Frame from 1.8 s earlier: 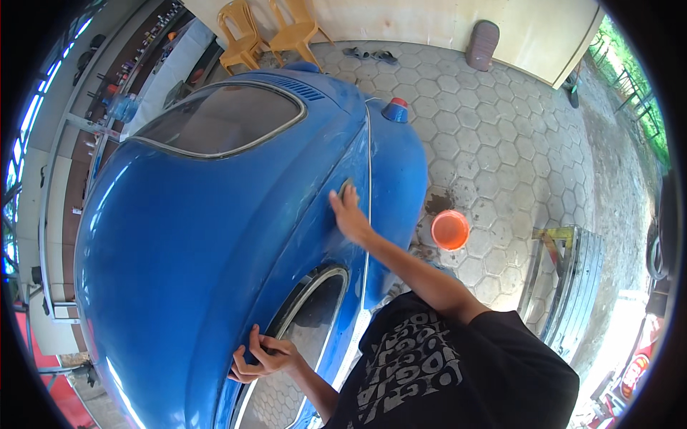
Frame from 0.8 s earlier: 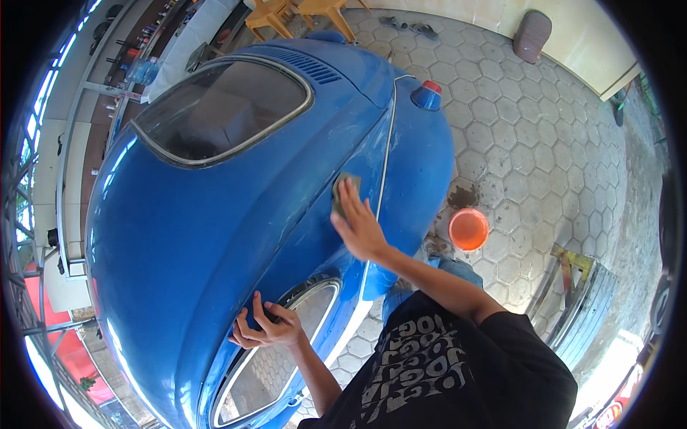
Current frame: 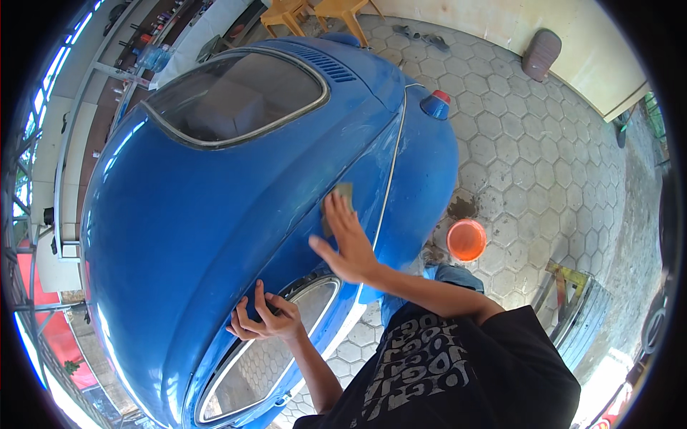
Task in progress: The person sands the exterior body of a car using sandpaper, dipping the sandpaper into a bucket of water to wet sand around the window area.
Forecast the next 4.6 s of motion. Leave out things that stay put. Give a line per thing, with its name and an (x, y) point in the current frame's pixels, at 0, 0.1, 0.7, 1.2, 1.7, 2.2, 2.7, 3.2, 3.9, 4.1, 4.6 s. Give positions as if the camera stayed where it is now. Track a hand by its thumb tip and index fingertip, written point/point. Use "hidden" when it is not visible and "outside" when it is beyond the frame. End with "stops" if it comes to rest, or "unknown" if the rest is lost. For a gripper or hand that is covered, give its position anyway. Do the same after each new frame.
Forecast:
grey-green sandpaper sheet: (337, 209) (329, 219) (326, 222) (322, 225) (318, 228) (318, 228) (345, 206) (367, 187) (368, 177) (378, 155) (363, 170)
right hand: (316, 241)/(335, 198) (318, 259)/(327, 212) (313, 262)/(321, 215) unknown

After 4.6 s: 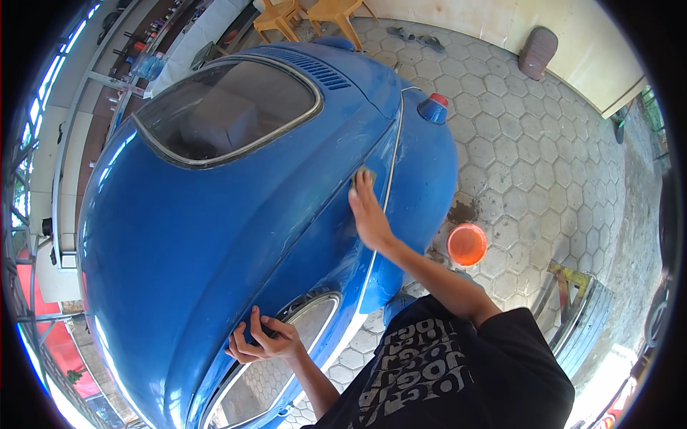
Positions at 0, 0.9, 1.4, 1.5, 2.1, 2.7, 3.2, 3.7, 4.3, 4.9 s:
grey-green sandpaper sheet: (363, 179) (393, 155) (370, 179) (381, 167) (374, 168) (391, 146) (392, 150) (399, 141) (369, 249) (327, 269)
right hand: (355, 192)/(366, 174) (370, 164)/(383, 156) (370, 174)/(378, 162) (378, 167)/(383, 154) (370, 179)/(376, 164) (388, 140)/(396, 137) (393, 140)/(396, 136) (395, 133)/(403, 129) (360, 260)/(371, 237) (323, 304)/(330, 261)

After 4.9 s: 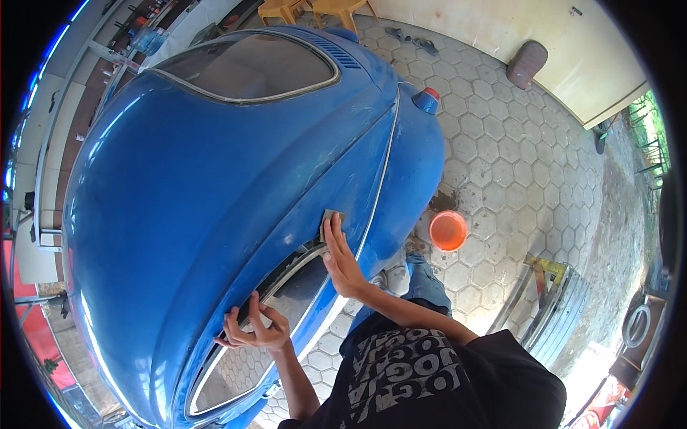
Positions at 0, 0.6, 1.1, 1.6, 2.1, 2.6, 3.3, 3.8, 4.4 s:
grey-green sandpaper sheet: (331, 224) (331, 231) (366, 218) (362, 220) (377, 196) (369, 210) (374, 191) (368, 161) (314, 223)
left hand: (260, 304)/(257, 294) (260, 299)/(257, 292) (261, 299)/(259, 292) (253, 299)/(250, 294) (253, 302)/(246, 297) (253, 300)/(249, 298) (255, 304)/(250, 300) (254, 309)/(234, 303) (258, 309)/(243, 302)
right hand: (326, 256)/(333, 218) (329, 258)/(330, 224) (360, 220)/(371, 206) (354, 226)/(366, 209) (364, 198)/(377, 185) (357, 216)/(371, 200) (371, 187)/(380, 174) (359, 179)/(365, 155) (326, 265)/(307, 233)

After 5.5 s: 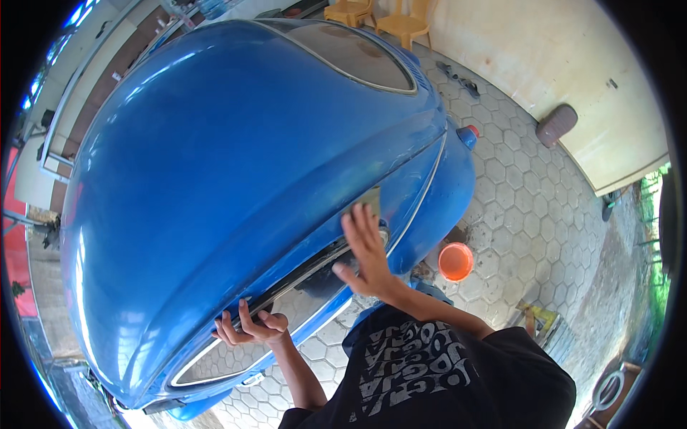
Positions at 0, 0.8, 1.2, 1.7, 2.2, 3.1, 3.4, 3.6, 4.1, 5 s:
grey-green sandpaper sheet: (364, 207) (281, 267) (265, 278) (311, 240) (405, 194) (411, 192) (420, 176) (420, 177) (430, 155) (414, 183)
left hand: (260, 315)/(235, 302) (269, 328)/(254, 314) (268, 349)/(253, 335) (275, 333)/(264, 314) (264, 317)/(249, 302) (357, 217)/(360, 197) (382, 202)/(381, 177) (389, 192)/(389, 169) (399, 186)/(397, 164) (394, 185)/(394, 179)
right hand: (337, 263)/(342, 221) (279, 319)/(265, 287) (271, 322)/(250, 296) (308, 279)/(303, 245) (405, 195)/(414, 178) (402, 200)/(411, 188) (411, 182)/(421, 171) (413, 180)/(419, 172) (421, 159)/(426, 152) (409, 191)/(413, 179)

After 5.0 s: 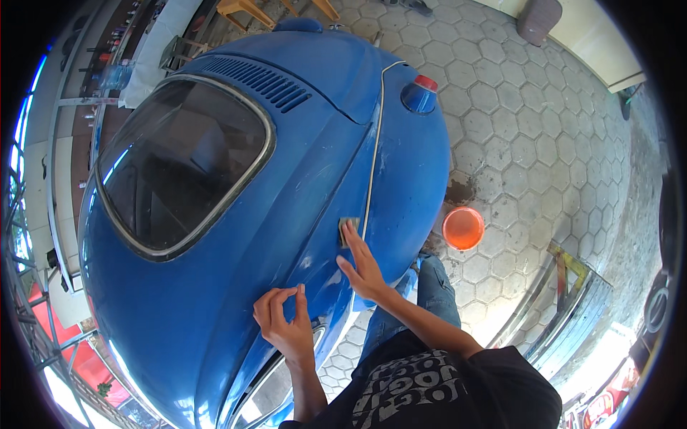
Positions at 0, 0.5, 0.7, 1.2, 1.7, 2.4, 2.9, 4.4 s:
grey-green sandpaper sheet: (349, 232) (347, 250) (359, 214) (344, 265) (360, 228) (355, 228) (346, 234) (362, 189)
left hand: (299, 291)/(292, 289) (270, 326)/(264, 320) (273, 314)/(268, 311) (268, 308)/(266, 306) stops
right hand: (342, 252)/(351, 219) (340, 273)/(347, 240) (351, 232)/(366, 203) (335, 275)/(346, 246) (345, 243)/(361, 217) (343, 241)/(359, 216) (337, 252)/(348, 221) (356, 198)/(362, 175)

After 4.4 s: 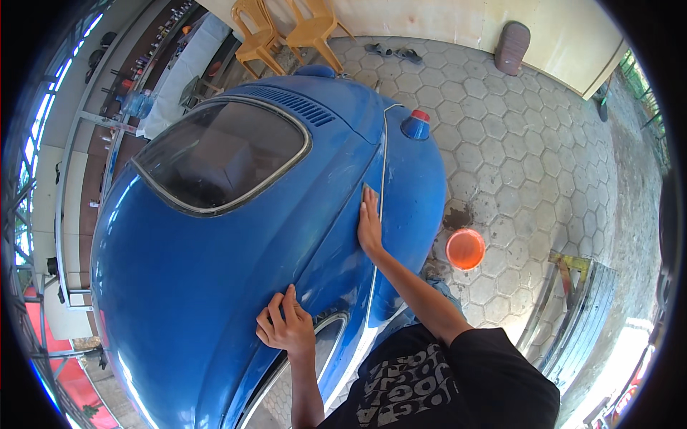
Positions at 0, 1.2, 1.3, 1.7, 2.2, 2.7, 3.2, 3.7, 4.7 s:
grey-green sandpaper sheet: (369, 198) (358, 245) (359, 249) (397, 286) (451, 339) (494, 315) (538, 282) (463, 249) (479, 253)
left hand: (289, 294)/(290, 290) (284, 299)/(288, 294) (285, 296)/(288, 291) (321, 299)/(321, 293) (437, 336)/(433, 328) (439, 328)/(434, 329) (475, 314)/(470, 315) (459, 262)/(456, 263) (475, 251)/(471, 252)
right hand: (365, 205)/(368, 188) (357, 246)/(360, 229) (360, 249)/(361, 235) (410, 274)/(401, 272) (474, 326)/(454, 328) (496, 313)/(495, 308) (536, 278)/(537, 276) (466, 252)/(462, 248) (480, 250)/(479, 249)

